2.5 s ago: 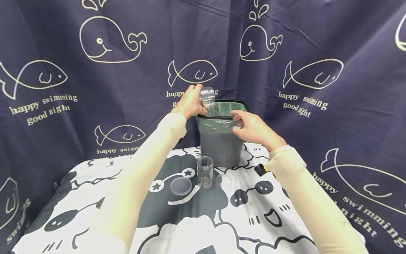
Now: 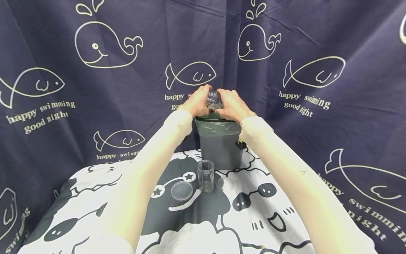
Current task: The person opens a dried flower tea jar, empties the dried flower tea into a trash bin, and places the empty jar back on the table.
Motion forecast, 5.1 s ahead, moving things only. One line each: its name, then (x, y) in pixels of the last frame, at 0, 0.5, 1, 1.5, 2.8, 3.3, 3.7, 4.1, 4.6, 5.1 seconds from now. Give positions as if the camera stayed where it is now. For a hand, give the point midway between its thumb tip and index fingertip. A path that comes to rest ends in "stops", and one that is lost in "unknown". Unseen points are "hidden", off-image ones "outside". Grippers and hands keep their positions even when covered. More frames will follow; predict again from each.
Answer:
short wide clear plastic jar: (214, 100) (214, 101) (216, 101) (216, 101) (219, 101) (218, 98) (214, 99) (206, 94) (185, 90) (150, 103)
left hand: (213, 100) (215, 100) (217, 100) (218, 99) (222, 98) (219, 98) (215, 99) (209, 95) (187, 90) (154, 106)
right hand: (221, 101) (221, 101) (223, 102) (224, 103) (228, 103) (227, 98) (223, 95) (220, 90) (206, 91) (186, 104)

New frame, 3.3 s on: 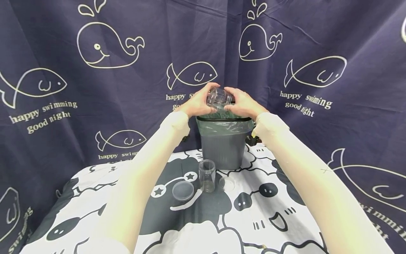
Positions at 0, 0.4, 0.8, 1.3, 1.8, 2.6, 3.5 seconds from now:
short wide clear plastic jar: (219, 98) (215, 99) (207, 94) (186, 90) (152, 103) (140, 148) (153, 182)
left hand: (221, 98) (217, 99) (210, 95) (188, 90) (155, 106) (145, 147) (158, 184)
right hand: (229, 98) (224, 95) (221, 90) (208, 91) (188, 104) (172, 147) (176, 183)

